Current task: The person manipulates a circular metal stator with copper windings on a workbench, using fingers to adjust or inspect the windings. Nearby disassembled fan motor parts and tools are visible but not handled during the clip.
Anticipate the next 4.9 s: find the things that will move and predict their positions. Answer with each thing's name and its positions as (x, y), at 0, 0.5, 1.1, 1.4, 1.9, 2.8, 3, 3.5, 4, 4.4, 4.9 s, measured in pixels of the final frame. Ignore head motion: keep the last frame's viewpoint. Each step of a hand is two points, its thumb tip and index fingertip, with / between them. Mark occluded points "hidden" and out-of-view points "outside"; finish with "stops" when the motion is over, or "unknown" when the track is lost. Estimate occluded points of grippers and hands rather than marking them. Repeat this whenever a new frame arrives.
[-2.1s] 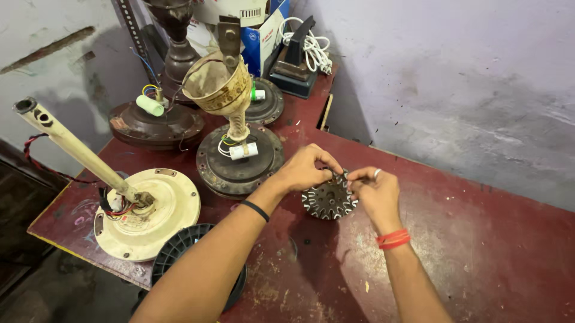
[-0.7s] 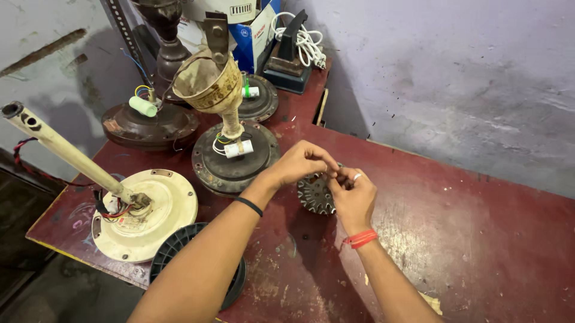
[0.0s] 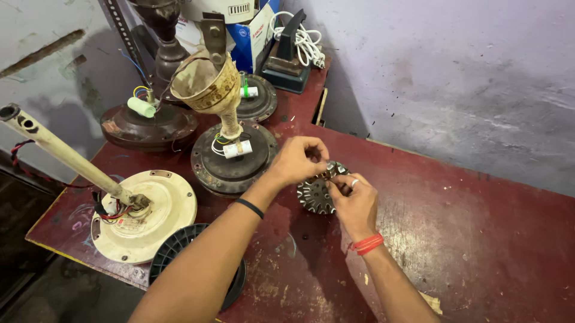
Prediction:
left hand: (324, 165)/(324, 160) (327, 170)/(324, 167) (328, 160)/(322, 162) (331, 167)/(326, 165) (329, 157)/(321, 157) (323, 159)/(325, 156) (321, 160)/(327, 158) (324, 166)/(325, 166) (327, 175)/(324, 175) (322, 166)/(320, 176) (326, 171)/(326, 175)
right hand: (330, 183)/(333, 180) (329, 180)/(333, 174) (338, 182)/(341, 176) (328, 175)/(332, 170) (328, 179)/(331, 176) (335, 174)/(335, 165) (336, 175)/(337, 163) (334, 176)/(340, 159) (342, 171)/(342, 176) (329, 175)/(330, 183) (327, 180)/(327, 187)

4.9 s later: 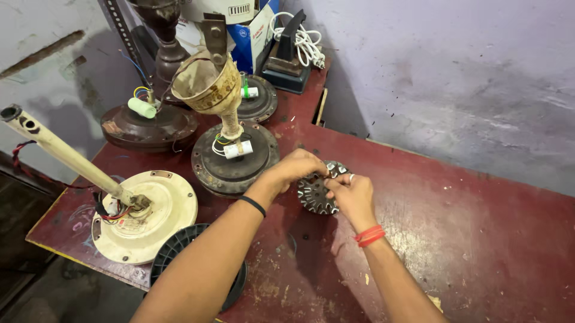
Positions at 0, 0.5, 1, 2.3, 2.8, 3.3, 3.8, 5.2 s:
left hand: (326, 171)/(326, 175) (325, 175)/(322, 174) (328, 175)/(322, 179) (333, 175)/(335, 164) (321, 175)/(325, 162) (324, 175)/(328, 160) (326, 171)/(326, 164) (333, 169)/(332, 161)
right hand: (327, 180)/(327, 187) (332, 196)/(335, 204) (332, 194)/(335, 204) (319, 269)/(324, 276) (307, 256)/(312, 261) (309, 247)/(312, 253) (346, 198)/(359, 188) (356, 171)/(358, 170)

